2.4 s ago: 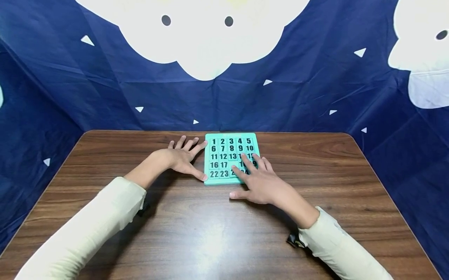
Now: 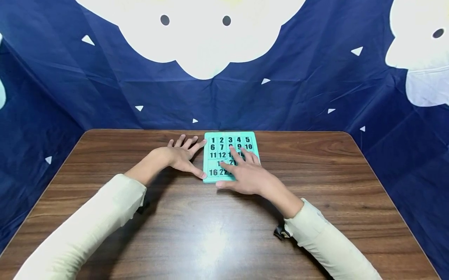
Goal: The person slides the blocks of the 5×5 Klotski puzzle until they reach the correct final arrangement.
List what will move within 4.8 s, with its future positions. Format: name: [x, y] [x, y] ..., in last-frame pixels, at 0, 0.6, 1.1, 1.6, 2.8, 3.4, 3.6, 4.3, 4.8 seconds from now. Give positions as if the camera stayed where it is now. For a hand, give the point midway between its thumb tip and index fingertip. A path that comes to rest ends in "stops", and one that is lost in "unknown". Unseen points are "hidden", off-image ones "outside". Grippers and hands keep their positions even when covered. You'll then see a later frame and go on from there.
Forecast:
number 16 tile: [213, 173] [213, 173] [213, 173] [213, 173] [221, 172] [213, 172] [213, 172] [213, 172] [214, 164]
number 21 tile: [233, 163] [225, 163] [223, 163] [223, 163] [223, 163] [223, 163] [222, 164] [223, 172] [223, 172]
number 23 tile: [233, 172] [233, 172] [232, 169] [232, 162] stops
right hand: [211, 173] [216, 171] [225, 179] [219, 182] [214, 180] [207, 176] [213, 173] [216, 173] [206, 175]

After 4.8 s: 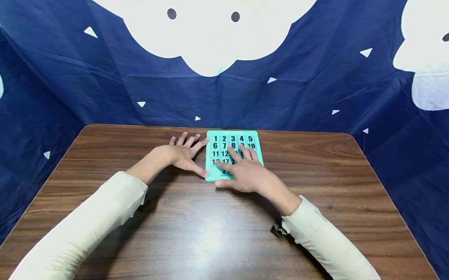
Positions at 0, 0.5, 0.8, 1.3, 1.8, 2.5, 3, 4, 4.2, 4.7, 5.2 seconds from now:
number 21 tile: [226, 171] [226, 171] [216, 171] stops
number 23 tile: [235, 162] [235, 162] [235, 162] [235, 162] [235, 162] [235, 162] [235, 162] [236, 164] [236, 171] stops
number 18 tile: [245, 162] [245, 162] [245, 162] [245, 162] [245, 162] [245, 162] [245, 162] [245, 162] [245, 162] [235, 162] [235, 162]
number 19 tile: [254, 162] [254, 162] [254, 162] [254, 162] [254, 162] [254, 162] [254, 162] [254, 162] [254, 162] [245, 162] [245, 162]
right hand: [209, 174] [223, 184] [212, 185] [225, 179] [233, 181] [246, 181] [238, 185] [230, 175] [234, 178] [235, 170] [237, 171]

